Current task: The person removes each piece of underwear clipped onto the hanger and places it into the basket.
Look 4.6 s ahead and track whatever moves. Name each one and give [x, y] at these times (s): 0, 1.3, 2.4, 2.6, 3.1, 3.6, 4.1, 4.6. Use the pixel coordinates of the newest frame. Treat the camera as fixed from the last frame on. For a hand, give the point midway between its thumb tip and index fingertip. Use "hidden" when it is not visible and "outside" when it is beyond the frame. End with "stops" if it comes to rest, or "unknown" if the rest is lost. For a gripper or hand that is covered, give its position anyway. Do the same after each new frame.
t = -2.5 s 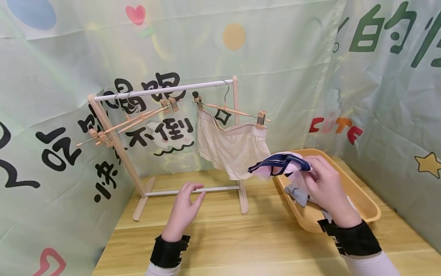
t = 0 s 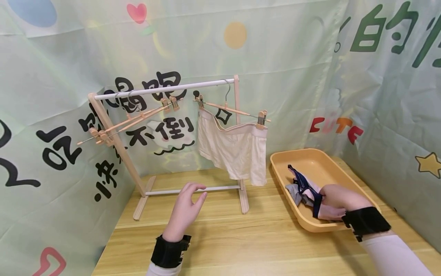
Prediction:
pink underwear with navy trim: [314, 198] [315, 201] [332, 204] stops
left hand: [209, 192] [211, 193] [213, 194] [213, 194] [221, 194] [245, 185] [259, 166] [258, 126]
right hand: [327, 204] [313, 191] [277, 180] [273, 182] [269, 184] stops

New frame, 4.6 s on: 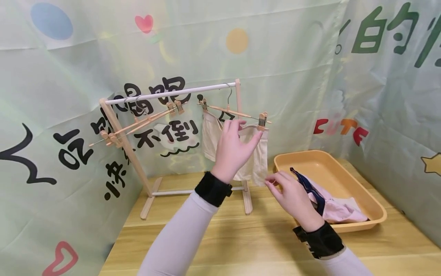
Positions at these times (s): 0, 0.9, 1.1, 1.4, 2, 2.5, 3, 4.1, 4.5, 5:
cream underwear: [215, 140] [215, 140] [220, 143] [217, 142] [210, 142] [222, 183] [212, 166] [192, 155] stops
wooden clip hanger: [229, 112] [229, 112] [228, 112] [226, 112] [220, 113] [210, 115] [203, 119] [184, 118] stops
left hand: [258, 128] [272, 120] [270, 121] [263, 123] [245, 125] [227, 124] [208, 129] [170, 128] [165, 130] [160, 139]

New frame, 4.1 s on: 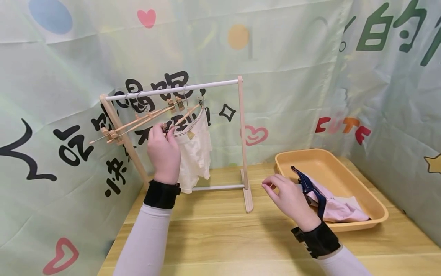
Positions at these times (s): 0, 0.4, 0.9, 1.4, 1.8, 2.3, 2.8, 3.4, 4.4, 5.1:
cream underwear: [193, 153] [193, 152] [193, 151] [200, 162] [200, 173] [204, 186] [211, 193] [222, 203] [227, 212] [226, 215]
wooden clip hanger: [185, 116] [184, 112] [183, 114] [192, 128] [195, 137] [202, 151] [210, 159] [228, 169] [239, 183] [234, 186]
left hand: [172, 126] [166, 127] [162, 136] [166, 150] [166, 159] [168, 170] [173, 174] [190, 177] [200, 179] [196, 182]
right hand: [267, 187] [268, 187] [268, 187] [268, 187] [268, 187] [267, 188] [268, 187] [271, 180] [274, 177] [272, 186]

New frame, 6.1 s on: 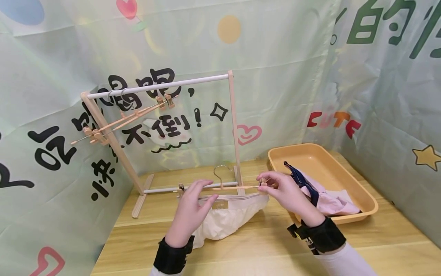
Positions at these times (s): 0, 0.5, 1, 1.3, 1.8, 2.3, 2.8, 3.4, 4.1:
wooden clip hanger: [223, 188] [219, 194] [217, 199] stops
left hand: [218, 189] [226, 195] [226, 201] stops
right hand: [262, 185] [257, 189] [256, 193] [255, 194] [254, 192] [255, 194] stops

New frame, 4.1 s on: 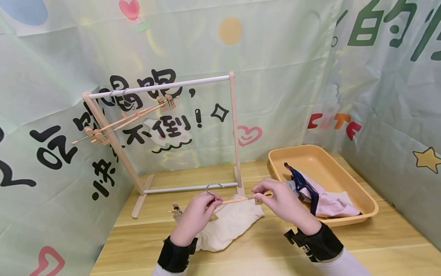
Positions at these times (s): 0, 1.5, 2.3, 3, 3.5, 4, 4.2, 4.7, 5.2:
cream underwear: [226, 225] [225, 232] [225, 235] [222, 230] [217, 228] [217, 223] [217, 221] stops
wooden clip hanger: [218, 202] [229, 207] [231, 210] [233, 210] [236, 205] [240, 199] [241, 198] stops
left hand: [225, 203] [234, 209] [239, 211] [222, 199] [206, 190] [203, 188] stops
right hand: [257, 196] [239, 208] [236, 215] [239, 212] [241, 208] [245, 202] [246, 200] stops

